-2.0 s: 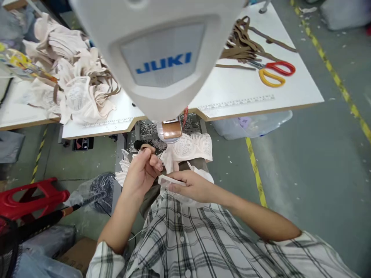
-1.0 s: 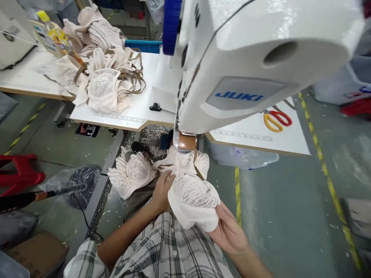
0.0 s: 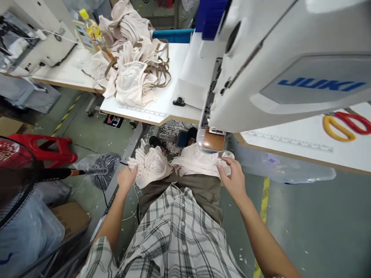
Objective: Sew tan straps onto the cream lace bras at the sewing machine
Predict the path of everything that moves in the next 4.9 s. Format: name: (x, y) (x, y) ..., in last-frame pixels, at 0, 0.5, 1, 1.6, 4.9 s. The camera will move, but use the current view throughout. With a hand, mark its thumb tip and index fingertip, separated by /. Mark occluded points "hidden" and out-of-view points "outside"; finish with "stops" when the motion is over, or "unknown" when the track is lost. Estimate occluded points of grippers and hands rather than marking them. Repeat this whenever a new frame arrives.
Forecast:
cream lace bra with tan straps: (202, 161) (219, 153) (219, 153) (219, 153) hidden
cream lace bra: (151, 164) (248, 200) hidden hidden hidden
tan strap: hidden hidden (303, 68) (276, 130) hidden
left hand: (137, 165)/(136, 168) (177, 168)/(174, 168) (239, 167)/(223, 174) (241, 168)/(247, 165) (222, 137)/(225, 139)
right hand: (219, 166)/(220, 159) (179, 196)/(188, 195) (318, 92)/(318, 88) (284, 132)/(271, 126) unknown

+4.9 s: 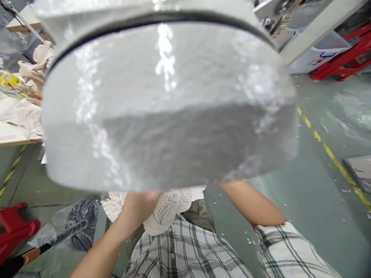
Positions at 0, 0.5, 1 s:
cream lace bra: (171, 205) (177, 196) (179, 190)

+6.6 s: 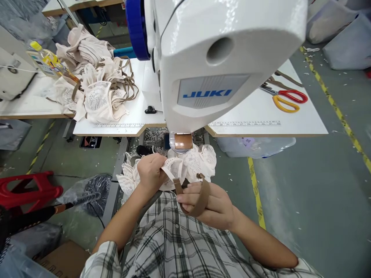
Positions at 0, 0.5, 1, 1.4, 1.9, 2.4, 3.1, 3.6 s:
cream lace bra: (177, 170) (176, 182) (181, 192) (183, 186) (200, 186) (200, 184) (194, 203) (196, 197)
tan strap: (200, 202) (192, 156) (195, 174) hidden hidden hidden hidden hidden
tan strap: hidden hidden hidden hidden hidden (239, 76) (215, 157) (197, 161)
left hand: (167, 158)/(167, 168) (182, 180)/(187, 185) (176, 180)/(182, 170) (167, 168)/(169, 159) (198, 165)/(192, 175) (194, 162)/(185, 174) (199, 184)/(185, 194) (195, 174)/(189, 187)
right hand: (186, 206)/(186, 214) (200, 162)/(196, 154) (190, 180)/(192, 171) (206, 172)/(208, 172) (225, 111)/(224, 110) (234, 85)/(228, 90) (226, 145)/(223, 144) (198, 162)/(192, 168)

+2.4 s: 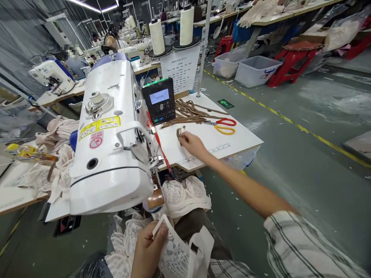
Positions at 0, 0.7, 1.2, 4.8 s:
cream lace bra: (181, 253) outside (182, 273) (164, 226)
tan strap: (180, 134) (186, 210) (173, 220) hidden
left hand: (167, 227)/(166, 242) (178, 254)/(171, 273) (174, 241)/(173, 259) (152, 209)/(157, 203)
right hand: (179, 141)/(178, 143) (189, 196)/(189, 194) (173, 222)/(173, 229) unknown

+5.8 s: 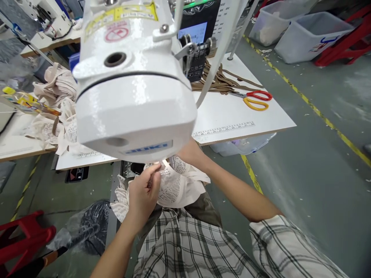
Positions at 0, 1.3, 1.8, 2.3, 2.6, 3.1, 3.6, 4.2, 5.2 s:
cream lace bra: (177, 184) (180, 176) (182, 176) (183, 174) (178, 175) (172, 178) (173, 182) (195, 190) (180, 203)
tan strap: hidden hidden hidden hidden hidden hidden (172, 160) (169, 184) (162, 201)
left hand: (157, 174)/(160, 165) (172, 176)/(171, 161) (173, 176)/(170, 159) (167, 178)/(164, 164) (157, 170)/(156, 165) (150, 166)/(153, 167) (154, 175)/(155, 176) (160, 191)/(166, 210) (144, 183)/(154, 188)

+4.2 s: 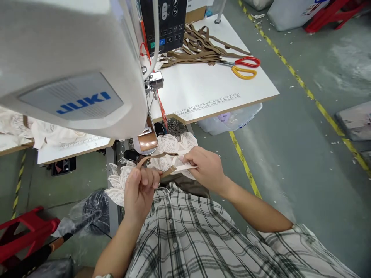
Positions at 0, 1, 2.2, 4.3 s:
cream lace bra: (177, 164) (163, 178) (165, 175) (156, 168)
tan strap: (148, 161) (145, 178) (135, 185) hidden
red and yellow handled scissors: (242, 66) (242, 66) (242, 66) (236, 80)
left hand: (138, 168)/(146, 185) (124, 164)/(135, 168) (128, 192)/(131, 215) (133, 166)/(134, 166)
right hand: (184, 159)/(185, 166) (165, 194)/(164, 196) (169, 172)/(171, 178) (229, 80)/(240, 78)

